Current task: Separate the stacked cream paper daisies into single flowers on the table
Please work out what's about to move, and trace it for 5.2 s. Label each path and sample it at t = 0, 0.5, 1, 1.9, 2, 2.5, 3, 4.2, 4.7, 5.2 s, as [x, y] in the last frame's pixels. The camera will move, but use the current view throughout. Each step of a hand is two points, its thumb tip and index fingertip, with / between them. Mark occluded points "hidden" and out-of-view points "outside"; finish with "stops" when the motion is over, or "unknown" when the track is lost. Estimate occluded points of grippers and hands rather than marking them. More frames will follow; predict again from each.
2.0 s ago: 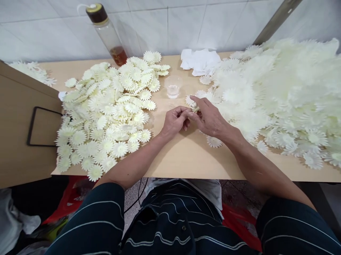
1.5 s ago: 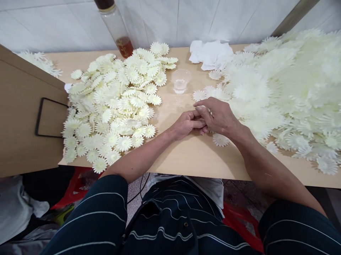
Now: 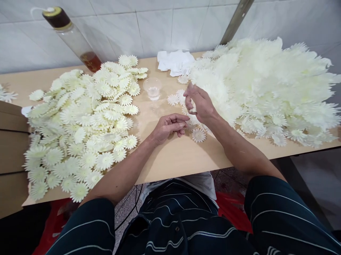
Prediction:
small cream layered daisy: [192, 108] [194, 99] [188, 97] [171, 108] [171, 107] [173, 111] [171, 111] [175, 112] [170, 109] [174, 105]
left hand: [188, 125]/[188, 120] [188, 127]/[191, 124] [186, 126]/[189, 121] [173, 104]/[167, 105] [173, 104]/[167, 105] [175, 105]/[169, 109] [172, 102]/[167, 111] [176, 103]/[169, 112] [171, 101]/[164, 112] [175, 105]/[175, 101]
right hand: [188, 82]/[184, 95] [190, 86]/[190, 97] [179, 101]/[181, 100] [171, 112]/[169, 105] [170, 114]/[169, 103] [172, 103]/[176, 109] [169, 113]/[168, 109] [173, 102]/[174, 106] [169, 109]/[178, 117] [170, 104]/[178, 118]

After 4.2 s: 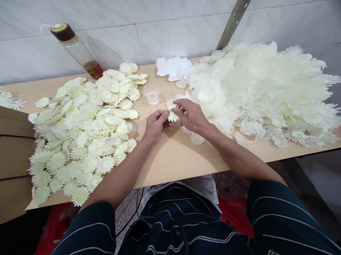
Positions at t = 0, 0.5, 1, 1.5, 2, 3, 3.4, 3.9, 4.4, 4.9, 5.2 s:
left hand: [174, 107]/[168, 116] [170, 105]/[163, 116] [173, 110]/[173, 105] [172, 114]/[171, 116] [172, 113]/[172, 110] [176, 111]/[171, 117] [177, 109]/[172, 118] [175, 107]/[170, 116] [173, 105]/[169, 115] [175, 111]/[167, 115] [172, 117]/[168, 116]
right hand: [171, 106]/[173, 110] [168, 113]/[177, 121] [168, 108]/[177, 121] [174, 117]/[177, 120] [165, 113]/[169, 112] [171, 107]/[189, 113] [171, 110]/[191, 114] [172, 113]/[186, 117] [175, 108]/[188, 114] [157, 99]/[158, 92] [151, 108]/[152, 101]

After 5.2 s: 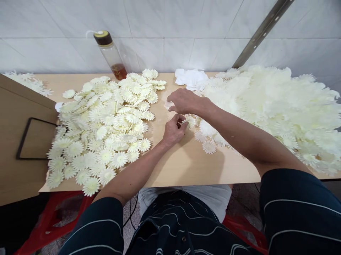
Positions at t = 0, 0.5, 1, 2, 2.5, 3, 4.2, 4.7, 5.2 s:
small cream layered daisy: [190, 121] [191, 123] [190, 121] [189, 118] [190, 117] [194, 118] [184, 117] [189, 121] [189, 120]
left hand: [187, 123]/[184, 121] [187, 124]/[188, 121] [187, 116]/[184, 121] [188, 113]/[184, 118] [190, 114]/[184, 118] [189, 114]/[185, 117] [188, 112]/[180, 117] [191, 116]/[184, 119] [191, 115]/[185, 116]

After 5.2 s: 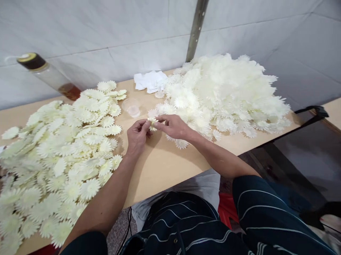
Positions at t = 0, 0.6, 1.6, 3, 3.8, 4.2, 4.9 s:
left hand: [152, 119]/[149, 122] [155, 121]/[152, 123] [148, 118]/[145, 124] [156, 122]/[155, 127] [153, 120]/[152, 128] [154, 121]/[154, 127] [145, 116]/[145, 124]
right hand: [150, 121]/[155, 124] [150, 123]/[163, 129] [154, 118]/[164, 122] [148, 124]/[166, 128] [146, 129]/[157, 128] [147, 123]/[165, 129] [153, 124]/[161, 126]

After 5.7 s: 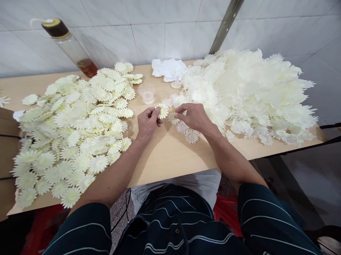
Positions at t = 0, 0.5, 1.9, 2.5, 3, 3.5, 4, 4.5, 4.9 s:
small cream layered daisy: [163, 111] [166, 112] [161, 111] [165, 115] [165, 122] [159, 126] [157, 124] [158, 124] [160, 126]
thin stack of pale paper daisies: hidden hidden [176, 111] [179, 108] [179, 109] [175, 113] [177, 104] [178, 105] [180, 104]
left hand: [162, 104]/[160, 113] [167, 106]/[163, 112] [160, 103]/[158, 110] [168, 113]/[162, 108] [171, 111]/[169, 115] [171, 111]/[164, 117] [165, 108]/[161, 114] stops
right hand: [175, 114]/[175, 114] [169, 107]/[171, 113] [171, 106]/[183, 119] [168, 109]/[183, 114] [167, 109]/[184, 115] [167, 112]/[178, 119] [175, 102]/[185, 113] stops

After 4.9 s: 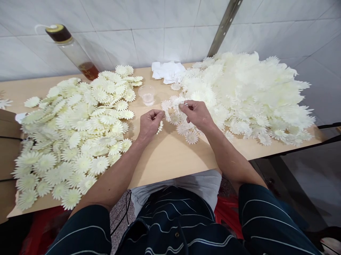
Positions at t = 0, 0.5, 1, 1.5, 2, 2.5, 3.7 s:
left hand: [165, 111]/[164, 115] [174, 115]/[169, 118] [169, 115]/[168, 117] [168, 113]/[165, 116] [171, 115]/[168, 117] [171, 114]/[166, 109] [162, 110]/[161, 110]
right hand: [175, 104]/[186, 113] [172, 107]/[177, 111] [175, 106]/[179, 114] [193, 93]/[196, 97] [167, 116]/[171, 109] [175, 112]/[178, 106] [202, 92]/[201, 94]

